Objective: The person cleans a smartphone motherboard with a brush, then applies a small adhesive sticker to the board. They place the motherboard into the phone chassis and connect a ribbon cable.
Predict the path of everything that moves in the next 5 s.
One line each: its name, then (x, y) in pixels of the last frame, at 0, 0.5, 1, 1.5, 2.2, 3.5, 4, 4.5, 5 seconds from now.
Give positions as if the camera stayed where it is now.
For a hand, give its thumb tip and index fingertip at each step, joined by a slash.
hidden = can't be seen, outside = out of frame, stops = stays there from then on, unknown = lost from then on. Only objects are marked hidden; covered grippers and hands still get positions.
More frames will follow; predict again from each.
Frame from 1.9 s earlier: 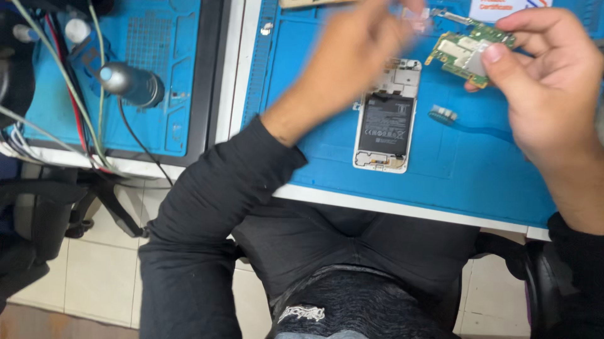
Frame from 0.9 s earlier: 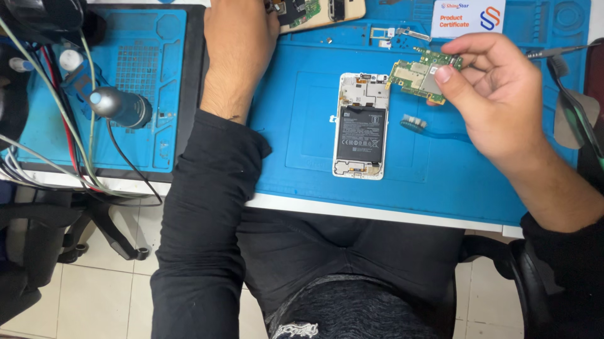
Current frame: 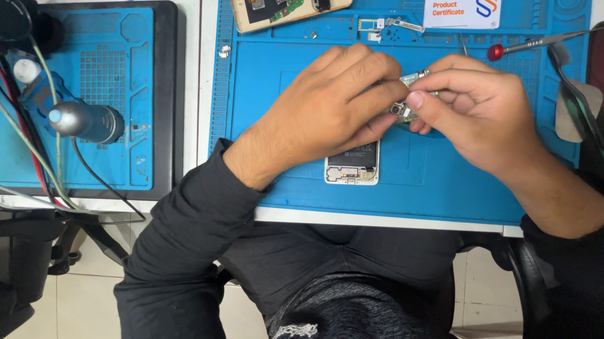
green smartphone motherboard: (413, 94) (418, 85) (423, 86) (430, 86) (427, 92) (422, 95) (420, 101) stops
small camera module: (399, 109) (416, 90) (403, 78) (395, 88) (393, 91) (392, 94) (394, 94) (396, 97) (398, 93)
left hand: (388, 116)/(398, 94) (413, 112)/(401, 83) (390, 91)/(394, 75) (378, 98)/(379, 93) (373, 97)/(377, 95) (382, 96)/(384, 93) (385, 99)/(384, 95) (389, 103)/(392, 95) (391, 98)/(393, 78)
right hand: (415, 100)/(408, 94) (438, 81)/(428, 77) (436, 86)/(435, 71) (445, 83)/(457, 49) (443, 90)/(451, 53) (435, 93)/(448, 59) (424, 106)/(443, 66) (416, 109)/(416, 84) (417, 106)/(417, 82)

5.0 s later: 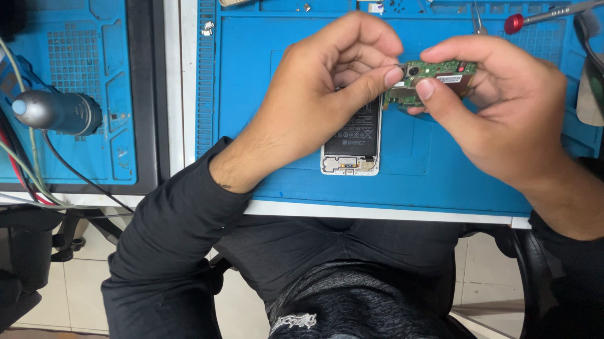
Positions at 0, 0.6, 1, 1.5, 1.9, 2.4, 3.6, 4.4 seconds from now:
green smartphone motherboard: (429, 83) (440, 81) (435, 91) (459, 85) (443, 108) (432, 107) (449, 72) (447, 72)
left hand: (395, 76)/(397, 52) (392, 90)/(397, 47) (392, 96)/(400, 46) (393, 86)/(401, 17) (398, 94)/(411, 72) (394, 90)/(410, 73) (405, 85)/(405, 62) (412, 93)/(409, 90)
right hand: (424, 85)/(425, 56) (427, 77)/(438, 52) (421, 89)/(434, 63) (448, 86)/(464, 92) (432, 106)/(458, 100) (434, 108)/(443, 105) (430, 83)/(431, 60) (428, 91)/(419, 73)

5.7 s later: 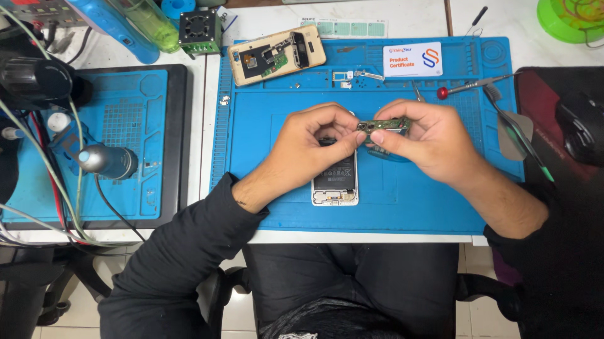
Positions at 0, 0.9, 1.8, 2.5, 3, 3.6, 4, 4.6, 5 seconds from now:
green smartphone motherboard: (384, 126) (390, 117) (360, 258) (387, 246) (410, 178) (414, 105) (443, 85) (401, 100) hidden
white phone chassis with battery: (335, 160) (335, 160) (339, 158) (350, 135) (342, 114) (352, 118) (367, 135) (342, 128) (317, 108)
blue toothbrush: (398, 158) (398, 158) (398, 158) (398, 158) (398, 158) (398, 158) (398, 158) (398, 158) (417, 126)
small camera module: (363, 126) (362, 108) (335, 267) (366, 260) (386, 184) hidden hidden hidden hidden
left hand: (362, 139)/(363, 131) (358, 124)/(360, 123) (317, 135)/(337, 103) (341, 148)/(349, 102) (323, 112)/(325, 80) (341, 126)/(341, 87) (355, 149)/(358, 105) (337, 130)/(340, 93) (310, 107)/(311, 76)
right hand: (380, 137)/(373, 123) (435, 106)/(416, 105) (360, 229)/(343, 235) (384, 223)/(369, 229) (417, 157)/(409, 154) (442, 94)/(429, 88) (474, 96)/(454, 98) (426, 109)/(425, 100) (412, 121)/(410, 116)

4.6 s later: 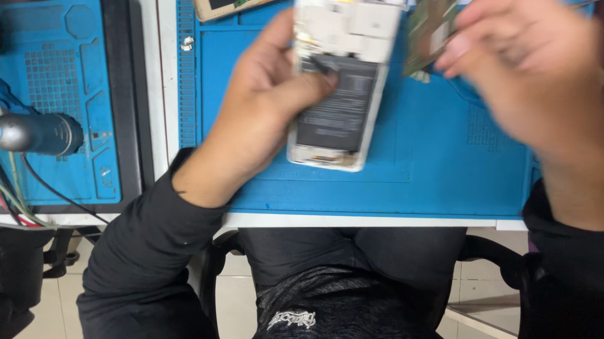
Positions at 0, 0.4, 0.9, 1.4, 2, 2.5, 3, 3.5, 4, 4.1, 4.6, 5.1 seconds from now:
green smartphone motherboard: (429, 33) hidden hidden hidden hidden hidden hidden hidden (333, 89) (338, 82) (371, 40) outside
white phone chassis with battery: (340, 80) (300, 51) (356, 80) (363, 91) (362, 93) (361, 88) (364, 88) (350, 88) (257, 20) (271, 33) (312, 49) (301, 56)
blue toothbrush: (467, 94) (462, 84) (514, 26) (507, 36) outside outside (495, 49) (556, 25) (483, 64) (475, 81) stops
left hand: (333, 84)/(337, 23) (290, 48)/outside (352, 92)/outside (355, 103)/(361, 14) (356, 102)/(368, 7) (353, 98)/(362, 10) (356, 101)/(362, 12) (347, 96)/(356, 18) outside (263, 13)/outside (320, 54)/outside (319, 49)/outside
right hand: (466, 47)/(465, 33) (440, 66)/(438, 58) (490, 51)/(492, 27) (516, 30)/(502, 29) (498, 19)/(487, 33) (517, 16)/(506, 26) (525, 35)/(512, 46) outside (456, 58)/(468, 18) (403, 76)/(410, 34) (348, 89)/(346, 30) outside

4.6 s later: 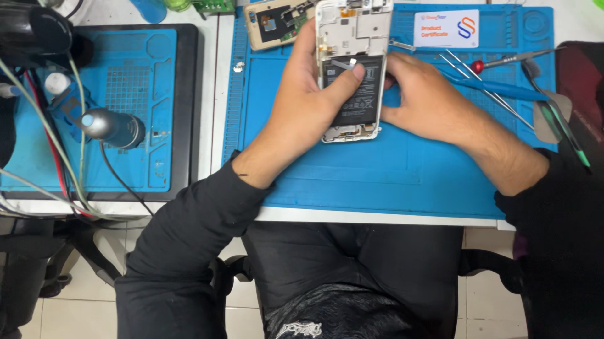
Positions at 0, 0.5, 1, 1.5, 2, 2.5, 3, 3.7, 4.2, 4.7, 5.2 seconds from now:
green smartphone motherboard: (393, 65) (423, 30) (449, 12) (437, 14) (411, 55) (400, 87) (388, 58) (425, 26) (387, 60) (395, 53) (382, 66)
white phone chassis with battery: (351, 72) (343, 76) (357, 89) (364, 94) (361, 105) (373, 121) (354, 94) (373, 101) (370, 103) stops
small camera module: hidden hidden hidden hidden hidden hidden (390, 31) (402, 13) (370, 48) (378, 34) (363, 51)
left hand: (356, 76)/(343, 30) (355, 72)/(340, 25) (363, 86)/(356, 35) (371, 94)/(367, 49) (363, 68)/(387, 88) (372, 87)/(393, 98) (364, 74)/(371, 77) (372, 113)/(362, 30) (368, 114)/(359, 38) stops
right hand: (369, 109)/(369, 69) (439, 39)/(443, 13) (476, 14)/(482, 6) (468, 22)/(476, 7) (434, 64)/(443, 38) (413, 83)/(412, 65) (391, 94)/(405, 40) (448, 38)/(457, 16) (416, 62)/(420, 38) (426, 54)/(428, 32) (410, 67)/(407, 41)

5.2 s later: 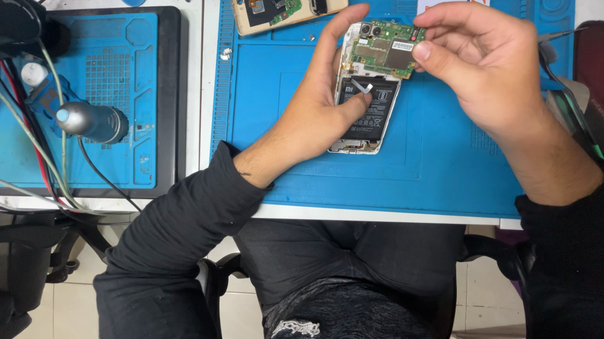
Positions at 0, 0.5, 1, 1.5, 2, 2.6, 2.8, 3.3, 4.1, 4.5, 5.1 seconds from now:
green smartphone motherboard: (386, 49) (384, 47) (385, 49) (385, 52) (386, 52) (388, 56) (387, 57) (386, 57) (385, 60) (403, 72) (398, 78)
white phone chassis with battery: (368, 92) (369, 91) (371, 91) (372, 95) (372, 93) (374, 95) (375, 94) (375, 94) (374, 95) (386, 99) (384, 104)
small camera module: (365, 30) (366, 28) (367, 32) (365, 36) (368, 35) (368, 39) (367, 41) (365, 41) (362, 44) (378, 55) (382, 66)
left hand: (368, 100)/(360, 16) (370, 100)/(363, 19) (362, 82)/(367, 18) (355, 74)/(371, 23) (350, 66)/(370, 17) (350, 69)/(374, 30) (350, 70)/(373, 32) (352, 68)/(370, 29) (363, 64)/(367, 35) (372, 68)/(379, 42) (373, 72)/(384, 55)
right hand: (419, 49)/(416, 19) (419, 46)/(417, 18) (420, 48)/(418, 20) (417, 51)/(414, 25) (420, 47)/(414, 28) (415, 58)/(416, 27) (415, 52)/(417, 28) (417, 50)/(413, 29) (414, 57)/(411, 30) (410, 63)/(404, 59) (415, 61)/(398, 54)

